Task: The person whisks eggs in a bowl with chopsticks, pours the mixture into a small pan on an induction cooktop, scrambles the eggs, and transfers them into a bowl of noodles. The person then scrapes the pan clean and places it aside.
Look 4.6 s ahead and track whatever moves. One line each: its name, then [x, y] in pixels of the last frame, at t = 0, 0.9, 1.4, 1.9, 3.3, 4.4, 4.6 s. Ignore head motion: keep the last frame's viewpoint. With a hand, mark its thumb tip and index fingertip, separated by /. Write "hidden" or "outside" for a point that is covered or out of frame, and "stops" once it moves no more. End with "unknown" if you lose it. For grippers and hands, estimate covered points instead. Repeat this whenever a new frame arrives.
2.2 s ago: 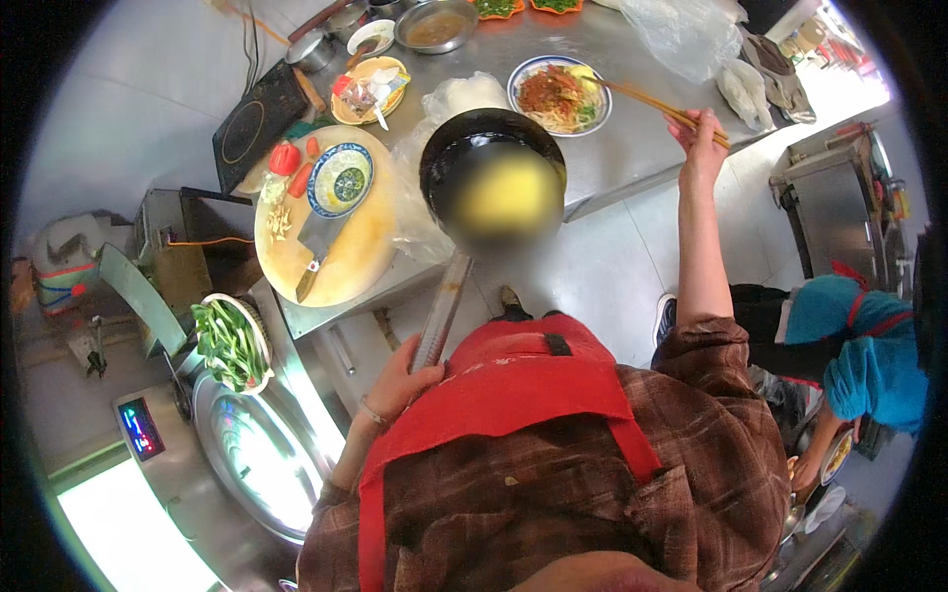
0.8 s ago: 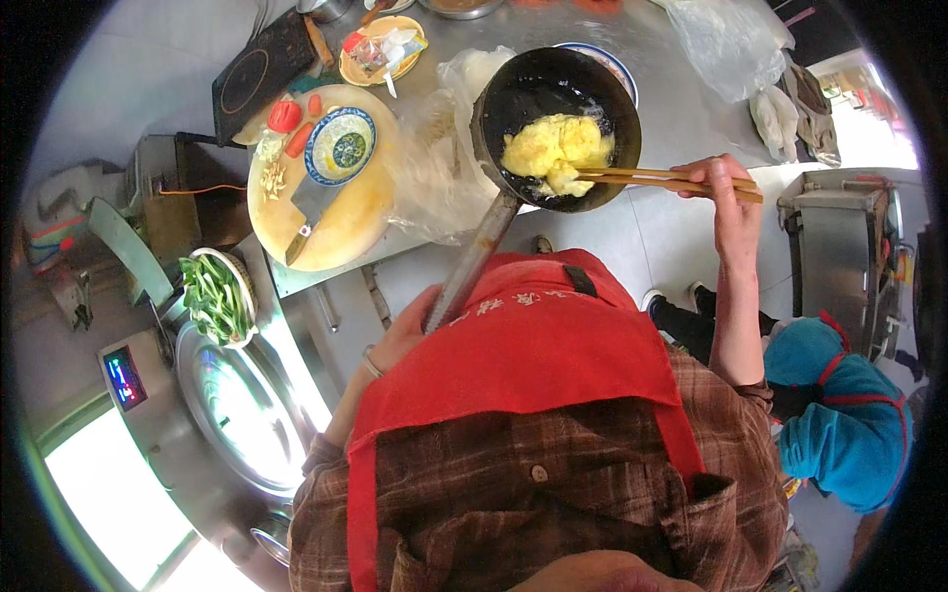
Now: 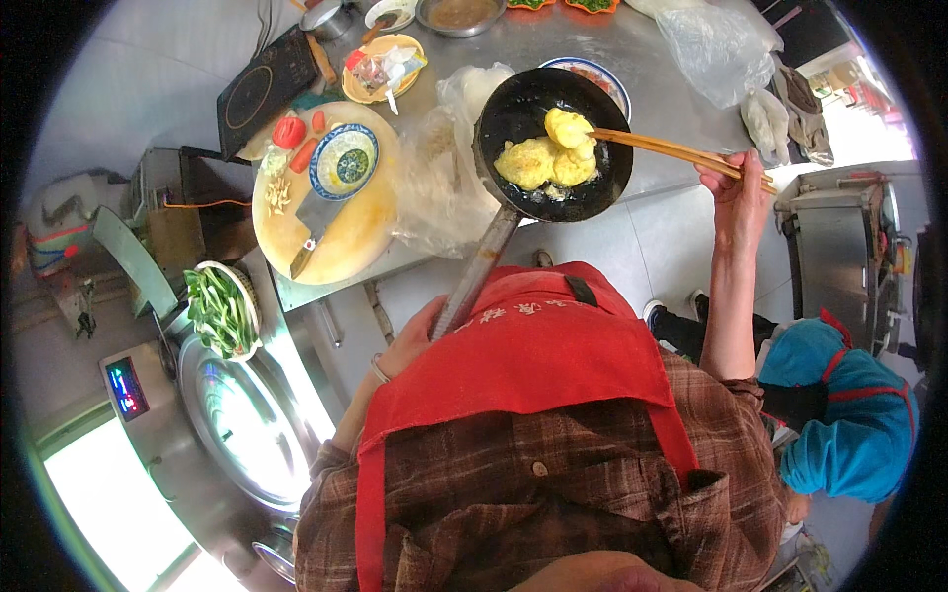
small black pan with metal handle: [552, 148] [464, 113] [478, 102] [498, 91] [678, 294] [734, 430] [738, 439]
pair of wooden chopsticks: [681, 152] [666, 123] [659, 115] [679, 109] [726, 358] [731, 490] [723, 497]
flat piece of scrambled egg: [526, 163] [469, 130] [480, 121] [498, 110] [657, 272] [739, 432] [740, 439]
folded lump of scrambled egg: [569, 130] [601, 115] [610, 115] stops
left hand: [464, 336]/[463, 299] [436, 329]/[428, 302] [441, 320]/[433, 293] [453, 307]/[446, 276] [505, 369]/[524, 333] [663, 384]/[671, 372] [678, 390]/[686, 379]
right hand: [756, 155]/[733, 158] [704, 121]/[687, 125] [684, 112]/[672, 114] [705, 104]/[691, 110] [759, 392]/[744, 381] [731, 513]/[726, 501] [718, 529]/[716, 516]

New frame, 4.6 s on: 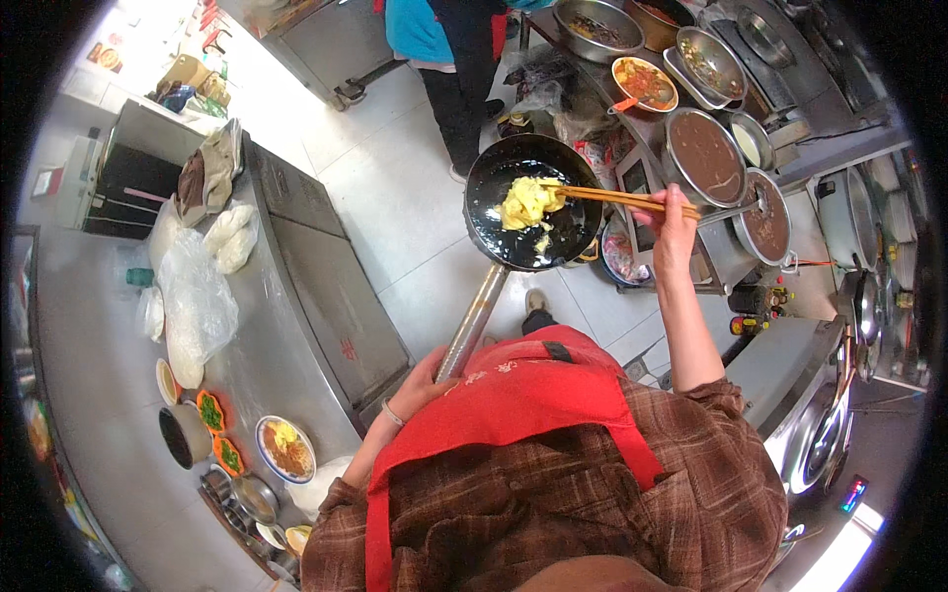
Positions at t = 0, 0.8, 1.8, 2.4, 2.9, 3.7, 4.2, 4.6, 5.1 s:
small black pan with metal handle: [532, 204] [564, 107] [499, 157] [391, 287] [355, 336] [360, 516] [354, 535] [356, 536] [404, 570]
pair of wooden chopsticks: [622, 198] [700, 82] [600, 116] [444, 242] [361, 259] [260, 425] [246, 462] [308, 524] [365, 553]
flat piece of scrambled egg: [530, 203] [646, 65] [634, 75] [634, 75] [634, 75] hidden hidden hidden hidden
left hand: [460, 381]/[458, 348] [527, 249]/[523, 234] [495, 355]/[476, 325] [477, 460]/[452, 434] [496, 466]/[469, 450] [494, 550]/[479, 544] [486, 558]/[472, 554] [490, 557]/[475, 551] [542, 577]/[523, 573]
right hand: [675, 187]/[656, 196] [733, 88]/[722, 90] [621, 77]/[612, 94] [431, 185]/[441, 194] [333, 193]/[349, 206] [241, 408]/[247, 406] [219, 445]/[229, 445] [281, 522]/[290, 514] [329, 555]/[338, 546]

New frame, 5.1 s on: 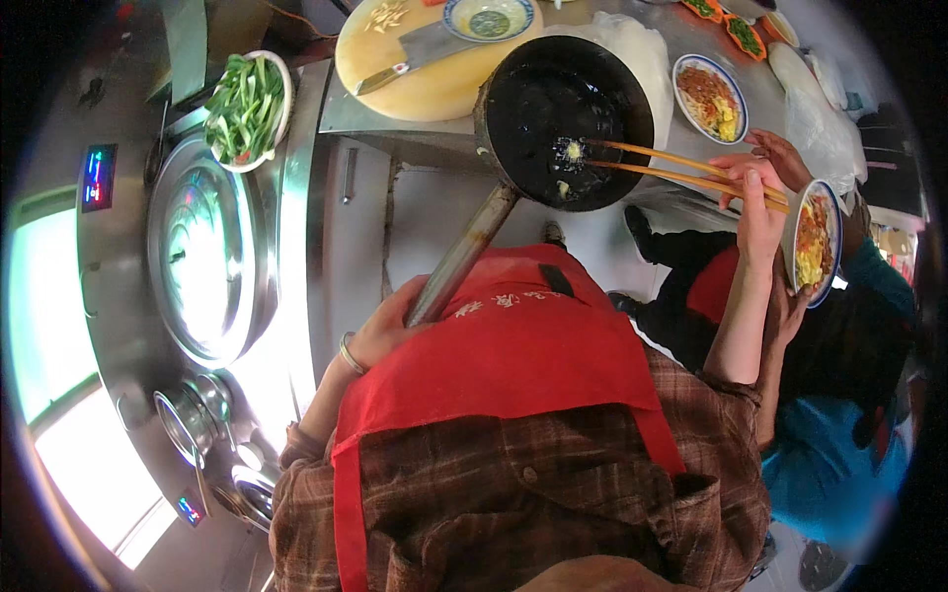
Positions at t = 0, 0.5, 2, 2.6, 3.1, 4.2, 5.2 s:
small black pan with metal handle: [563, 127] [430, 157] [329, 253] [304, 252] [299, 243] [317, 222] [318, 222]
pair of wooden chopsticks: [686, 170] [525, 178] [389, 251] [361, 224] [354, 225] [372, 209] [325, 222]
left hand: [438, 326]/[437, 279] [369, 376]/[367, 331] [366, 454]/[358, 415] [341, 444]/[336, 406] [335, 439]/[329, 402] [345, 432]/[341, 394] [344, 435]/[340, 395]
right hand: [749, 168]/[731, 172] [582, 138]/[572, 153] [376, 164]/[401, 191] [351, 142]/[368, 167] [338, 158]/[363, 172] [364, 125]/[385, 148] [321, 141]/[337, 163]

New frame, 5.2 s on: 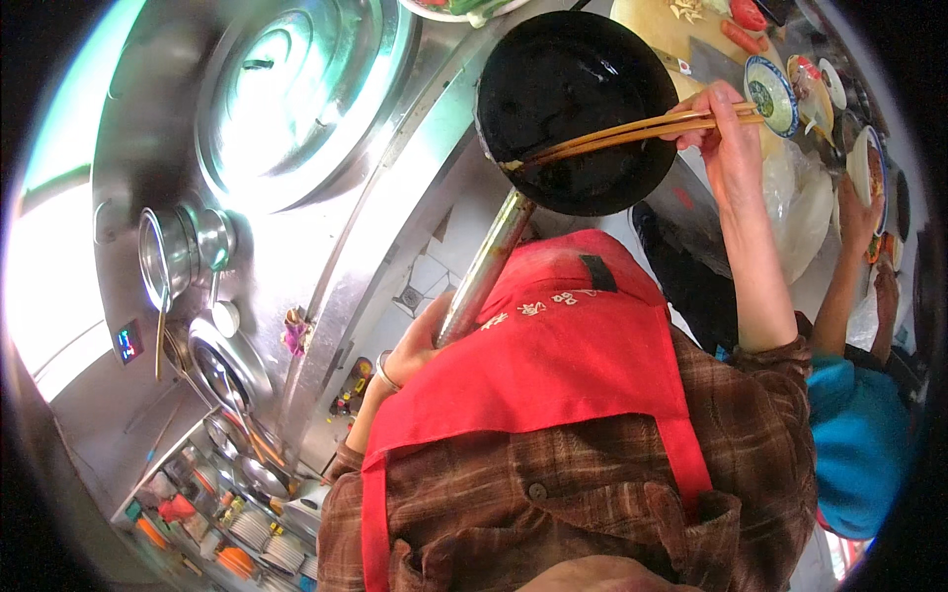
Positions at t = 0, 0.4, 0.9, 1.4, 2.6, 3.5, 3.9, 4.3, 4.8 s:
small black pan with metal handle: [575, 115] [556, 111] [538, 67] outside outside [215, 351] [198, 416] [163, 403] [167, 355]
pair of wooden chopsticks: [640, 132] [644, 116] [760, 61] hidden hidden [266, 82] [219, 258] [240, 346] [248, 345]
left hand: [468, 346]/[467, 298] [451, 331]/[444, 287] [438, 265]/[439, 228] [454, 104]/[456, 84] [397, 142]/[409, 110] [294, 407]/[292, 391] [249, 449]/[248, 445] [187, 413]/[189, 412] [178, 371]/[181, 372]
right hand: [718, 89]/[699, 107] [747, 109]/[722, 112] [825, 122]/[808, 113] unknown

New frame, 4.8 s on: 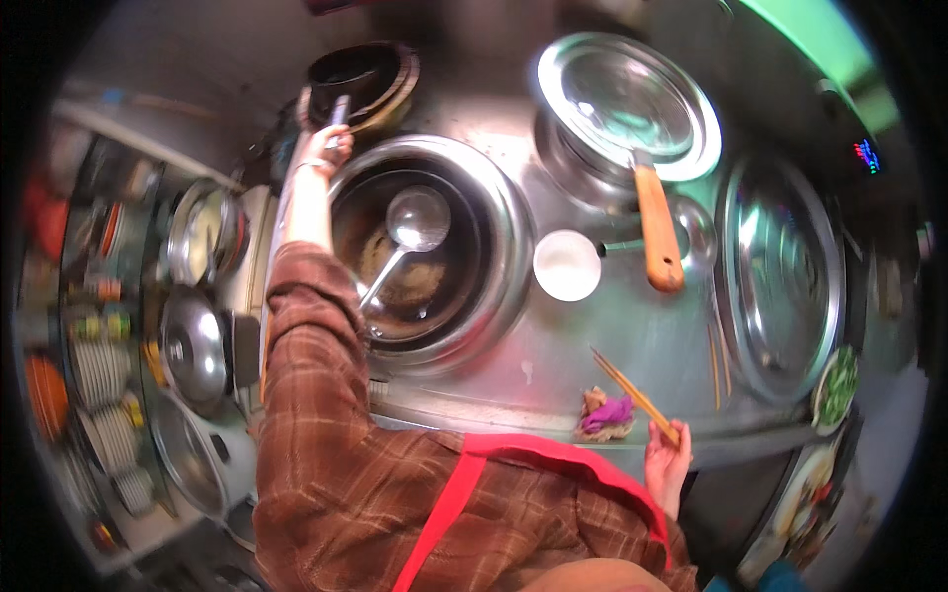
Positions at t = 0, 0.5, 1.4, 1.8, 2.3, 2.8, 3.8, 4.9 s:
pair of wooden chopsticks: [637, 397] [642, 397] [604, 459] [568, 413] [562, 412] [558, 422] stops
long tapered wooden rolling pin: [277, 236] [277, 236] [277, 236] [277, 236] [315, 244] [305, 247] [261, 45] [233, 54]
left hand: [344, 123]/[342, 131] [278, 153]/[284, 152] [476, 495]/[478, 483] [315, 426]/[312, 416] [279, 386]/[269, 373] [262, 378]/[254, 372] [202, 320]/[200, 311] [198, 301]/[194, 296]
right hand: [687, 428]/[675, 424] [677, 427]/[664, 418] [611, 478]/[606, 467] [562, 451]/[562, 440] [536, 458]/[552, 434] [491, 459]/[506, 442] [476, 447]/[485, 430] [481, 452]/[489, 438]

